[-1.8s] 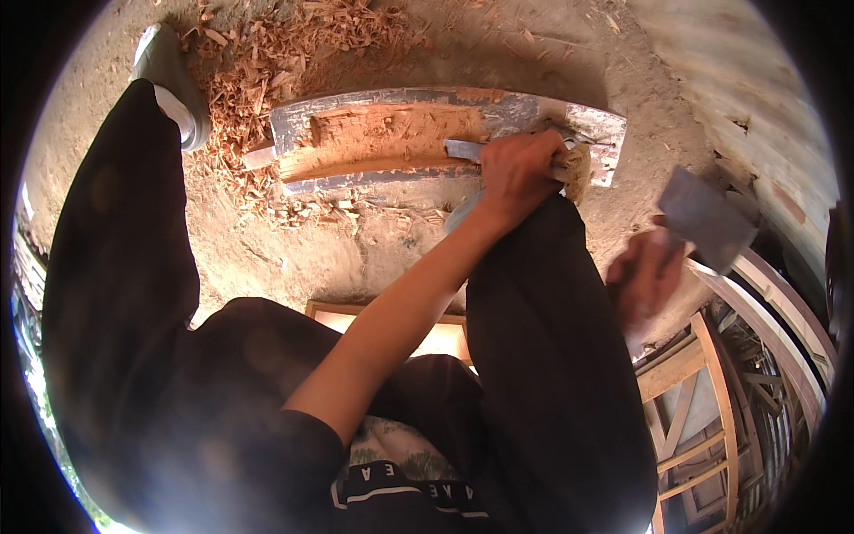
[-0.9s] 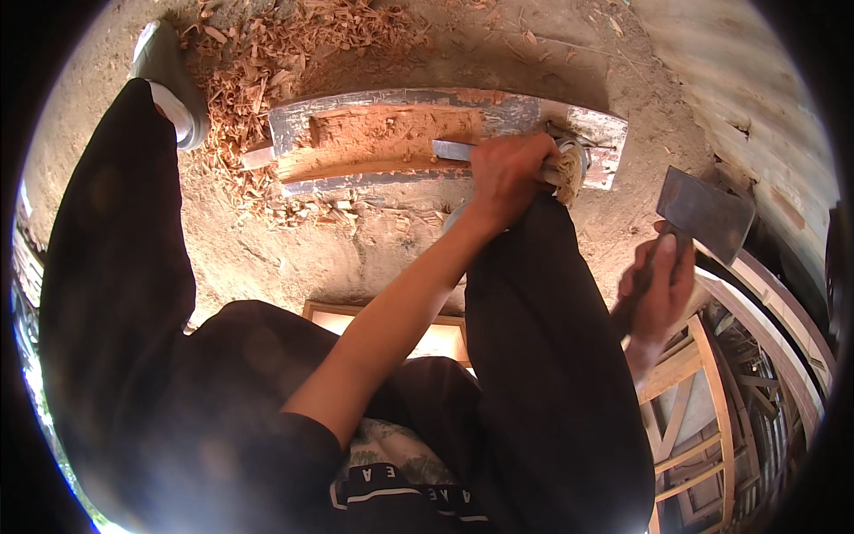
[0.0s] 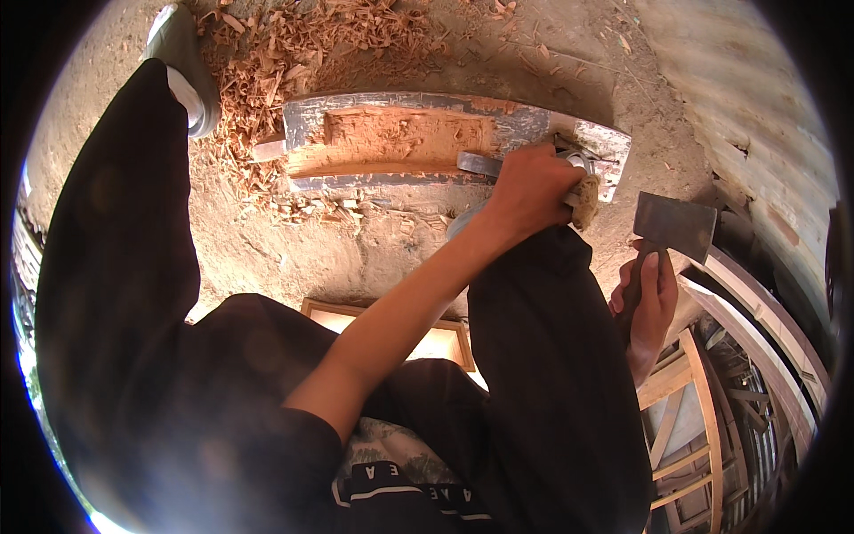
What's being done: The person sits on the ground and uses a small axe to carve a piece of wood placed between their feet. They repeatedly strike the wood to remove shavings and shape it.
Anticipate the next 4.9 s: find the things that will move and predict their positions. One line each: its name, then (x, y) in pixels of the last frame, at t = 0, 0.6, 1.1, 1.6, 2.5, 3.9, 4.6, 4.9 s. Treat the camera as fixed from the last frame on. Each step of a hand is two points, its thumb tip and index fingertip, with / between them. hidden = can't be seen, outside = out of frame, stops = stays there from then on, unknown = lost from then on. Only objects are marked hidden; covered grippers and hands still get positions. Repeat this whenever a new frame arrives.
steel chisel with frayed wooden handle: (492, 167) (502, 157) (488, 145) stops
small axe with dark handle: (666, 238) (657, 241) (701, 283) (640, 222) (655, 218) (637, 220) stops
left hand: (566, 202)/(573, 181) (572, 208)/(586, 190) (582, 181)/(567, 169) (578, 186)/(574, 167) (574, 186)/(570, 166) (568, 180)/(572, 164) stops
right hand: (655, 249)/(637, 242) (649, 259)/(624, 244) (646, 276)/(639, 259) (623, 243)/(627, 233) (632, 245)/(632, 223) (616, 236)/(615, 224) stops

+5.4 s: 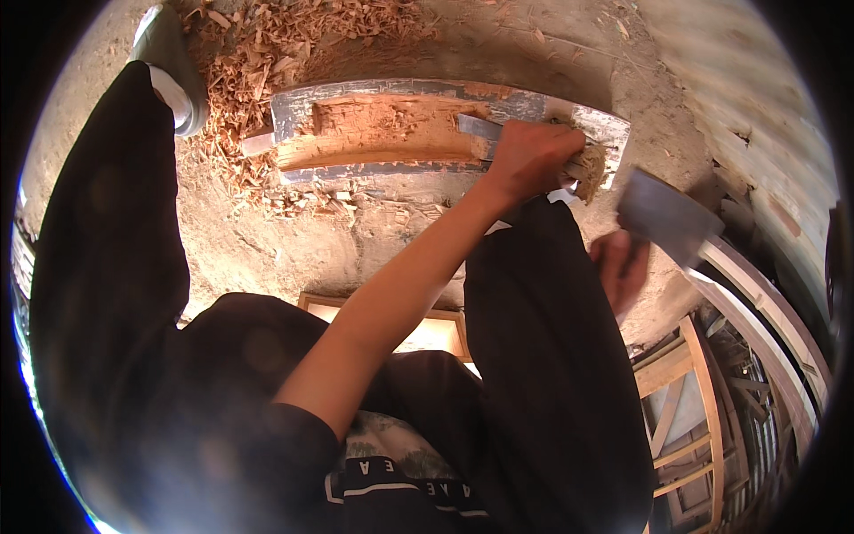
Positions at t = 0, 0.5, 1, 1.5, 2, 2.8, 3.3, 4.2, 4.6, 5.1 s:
small axe with dark handle: (659, 227) (675, 222) (634, 200) (656, 225) (666, 223) (641, 204) (662, 223) (642, 206) (634, 192) (673, 217)
right hand: (621, 228)/(618, 212) (648, 231)/(634, 214) (622, 217)/(611, 207) (613, 223)/(612, 209) (630, 228)/(623, 212) (628, 221)/(617, 208) (620, 219)/(616, 205) (626, 215)/(616, 202) (622, 211)/(610, 201) (650, 219)/(633, 209)

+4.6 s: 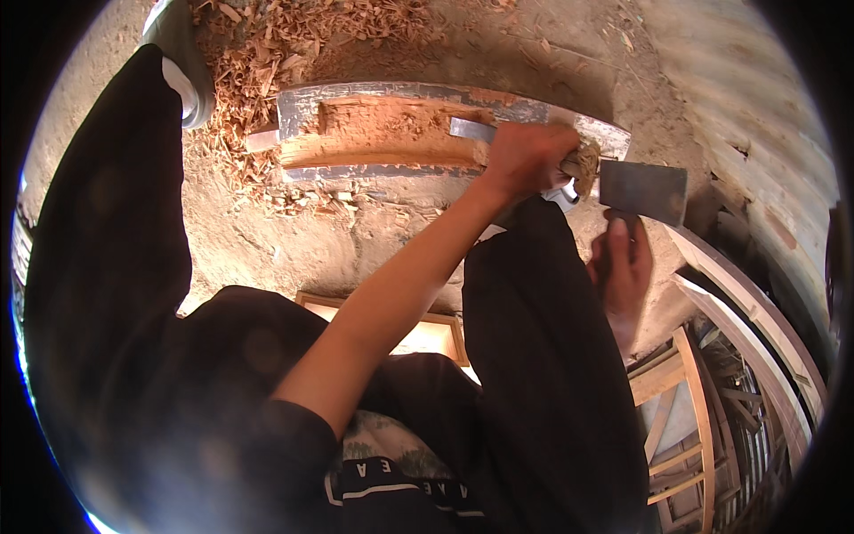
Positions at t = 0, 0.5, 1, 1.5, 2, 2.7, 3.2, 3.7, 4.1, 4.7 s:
small axe with dark handle: (635, 204) (673, 230) (634, 204) (650, 199) (678, 221) (686, 214) (627, 198) (662, 202) (664, 202) (657, 211)
right hand: (623, 222)/(612, 212) (650, 231)/(633, 221) (615, 215)/(611, 209) (632, 214)/(624, 210) (635, 224)/(631, 218) (648, 214)/(639, 206) (610, 212)/(603, 209) (628, 212)/(622, 205) (623, 205)/(615, 201) (640, 229)/(626, 217)

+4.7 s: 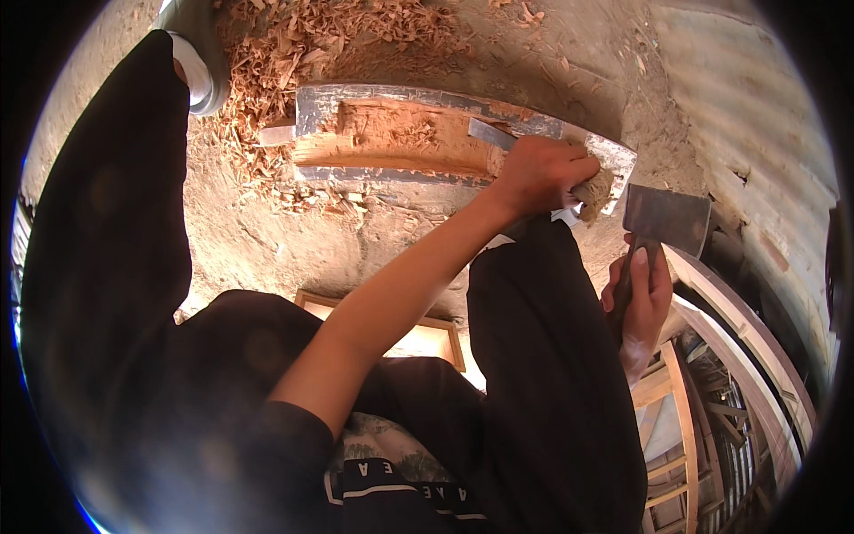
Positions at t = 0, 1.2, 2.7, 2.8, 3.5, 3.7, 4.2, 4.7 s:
steel chisel with frayed wooden handle: (504, 140) (519, 146) (510, 143) (507, 144) (500, 141) (501, 142) (488, 134) (459, 133)
small axe with dark handle: (659, 231) (655, 241) (662, 228) (646, 223) (640, 224) (627, 231) (640, 227) (603, 182)
left hand: (580, 188)/(580, 175) (587, 199)/(590, 184) (588, 184)/(580, 167) (586, 185)/(581, 169) (574, 189)/(570, 173) (574, 186)/(568, 172) (563, 168)/(562, 158) (542, 162)/(542, 152)
right hand: (643, 248)/(629, 234) (623, 253)/(624, 238) (624, 237)/(624, 224) (628, 237)/(624, 225) (624, 239)/(613, 232) (613, 245)/(608, 233) (608, 236)/(605, 221) (584, 208)/(577, 205)

